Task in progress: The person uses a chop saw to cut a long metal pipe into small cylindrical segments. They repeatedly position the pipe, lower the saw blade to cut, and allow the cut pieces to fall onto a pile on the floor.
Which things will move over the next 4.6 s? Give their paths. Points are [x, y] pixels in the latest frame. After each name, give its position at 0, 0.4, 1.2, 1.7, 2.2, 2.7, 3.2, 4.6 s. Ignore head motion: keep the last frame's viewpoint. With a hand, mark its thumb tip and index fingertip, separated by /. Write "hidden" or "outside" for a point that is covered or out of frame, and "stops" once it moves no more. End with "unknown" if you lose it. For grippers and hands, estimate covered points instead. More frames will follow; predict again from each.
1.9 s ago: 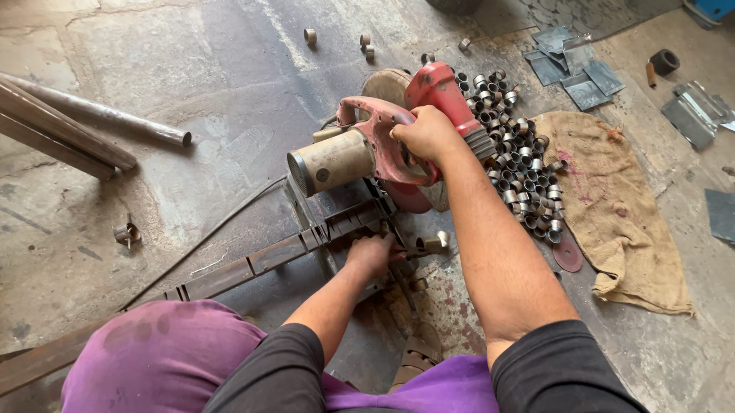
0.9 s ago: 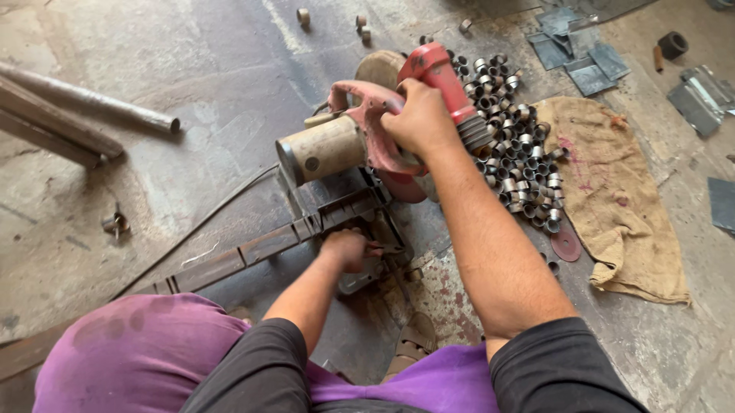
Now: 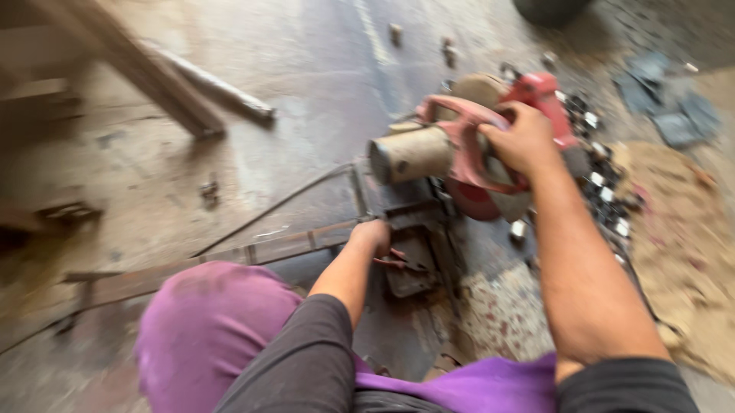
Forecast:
red chop saw: [477, 143] [489, 149] [485, 146] [508, 198] [511, 205] [499, 187] [500, 187] [487, 170]
long steel pipe: [204, 78] [204, 78] [185, 39] [188, 47] [190, 48] [192, 38] [224, 43] outside
left hand: [385, 252]/[384, 241] [293, 161]/[292, 155] [269, 104]/[265, 82] [291, 109]/[271, 93] [306, 130]/[293, 124] [276, 125]/[236, 105] [281, 86]/[269, 93] [283, 64]/[255, 37]
right hand: [482, 129]/[497, 110] [506, 137]/[522, 116] [507, 165]/[527, 136] [531, 229]/[547, 204] [537, 226]/[542, 208] [515, 223]/[530, 192] [519, 221]/[537, 192] [494, 174]/[512, 150]

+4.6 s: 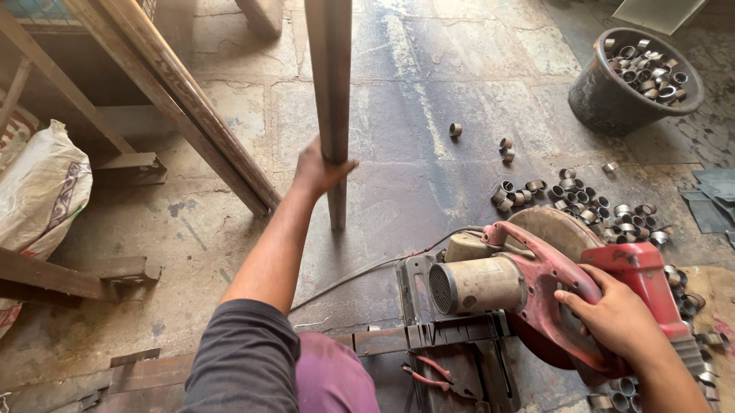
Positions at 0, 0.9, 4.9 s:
red chop saw: [546, 287] [543, 278] [519, 234]
long steel pipe: [331, 80] [343, 72] [391, 121]
left hand: [357, 164]/[337, 140] [349, 172]/[331, 150] [384, 186]/[373, 175]
right hand: [554, 294]/[572, 270] [547, 269]/[558, 254] unknown

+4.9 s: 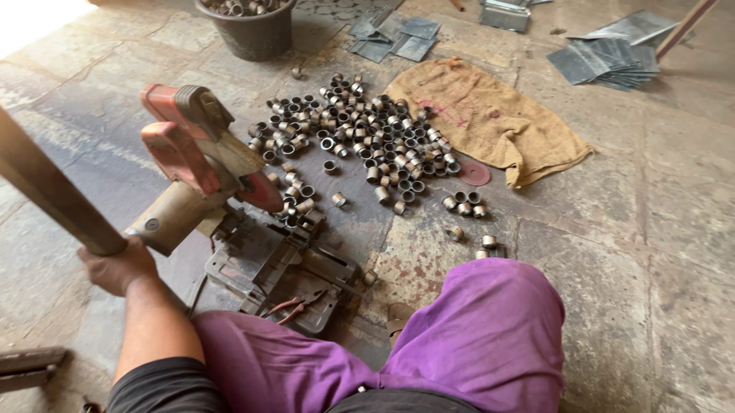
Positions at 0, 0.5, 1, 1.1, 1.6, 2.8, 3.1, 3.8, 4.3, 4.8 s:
long steel pipe: [52, 193] [62, 201] [42, 194] [6, 194] outside [211, 372] [225, 360] [202, 390] [205, 401] [192, 395]
left hand: [124, 240]/[101, 243] [125, 239]/[99, 242] [129, 240]/[97, 246] [115, 250]/[82, 255] [10, 376]/outside [211, 371]/[211, 370] [213, 359]/[213, 358] [212, 366]/[218, 364] [215, 369]/[216, 370] [176, 321]/[152, 298]

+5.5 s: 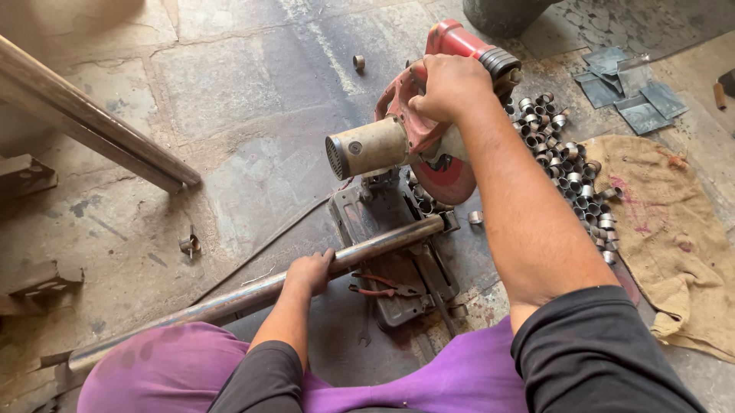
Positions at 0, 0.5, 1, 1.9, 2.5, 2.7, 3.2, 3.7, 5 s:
red chop saw: [419, 128] [414, 137] [419, 147] [426, 166] [429, 177] [429, 181] [431, 184] stops
long steel pipe: [258, 293] [257, 301] [255, 303] [247, 302] [247, 301] [247, 300] [250, 298] [247, 299] [254, 299]
left hand: [321, 274]/[329, 255] [340, 278]/[330, 259] [332, 276]/[328, 260] [337, 276]/[328, 253] [337, 278]/[327, 254] [335, 276]/[326, 255] [326, 281]/[326, 254] [322, 285]/[324, 253] [333, 277]/[327, 257]
right hand: [416, 107]/[421, 74] [431, 95]/[432, 83] [436, 122]/[430, 113] [443, 157]/[447, 159] [446, 182]/[448, 177] [445, 188]/[447, 182] [447, 189]/[449, 182] [446, 188]/[446, 180] [448, 195]/[449, 183]

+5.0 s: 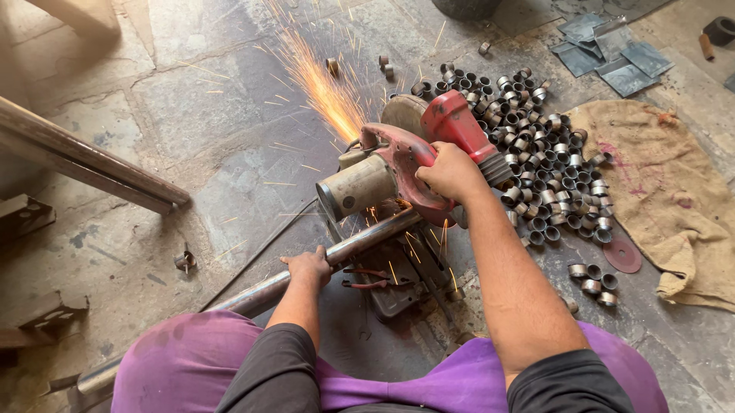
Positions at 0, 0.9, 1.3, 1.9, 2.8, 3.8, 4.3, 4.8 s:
red chop saw: [407, 170] [409, 175] [410, 176] [410, 178] [409, 182] [415, 189] stops
right hand: [422, 176]/[423, 164] [426, 184]/[428, 170] [426, 187]/[428, 170] [426, 192]/[431, 172] [426, 201]/[432, 180] [430, 209]/[436, 188] stops

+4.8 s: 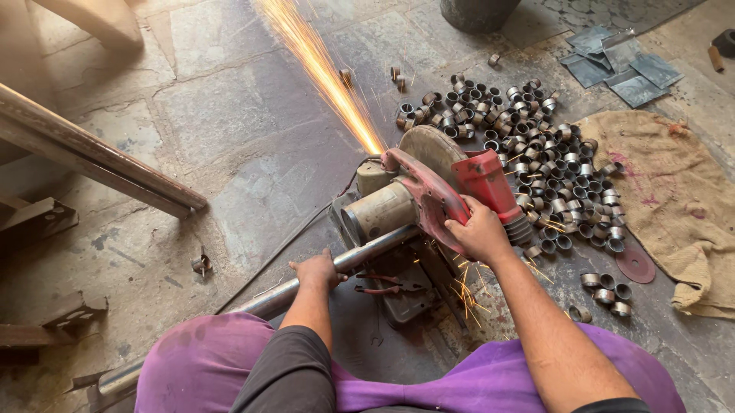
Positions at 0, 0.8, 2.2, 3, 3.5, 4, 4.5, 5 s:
red chop saw: [430, 200] [431, 191] [428, 167] [430, 173] [431, 174] stops
right hand: [447, 223]/[454, 201] [447, 208]/[450, 189] [439, 163]/[439, 160] [441, 175]/[442, 165] [442, 177]/[444, 164] [443, 178]/[445, 165] [443, 181]/[446, 170] [444, 185]/[448, 170]

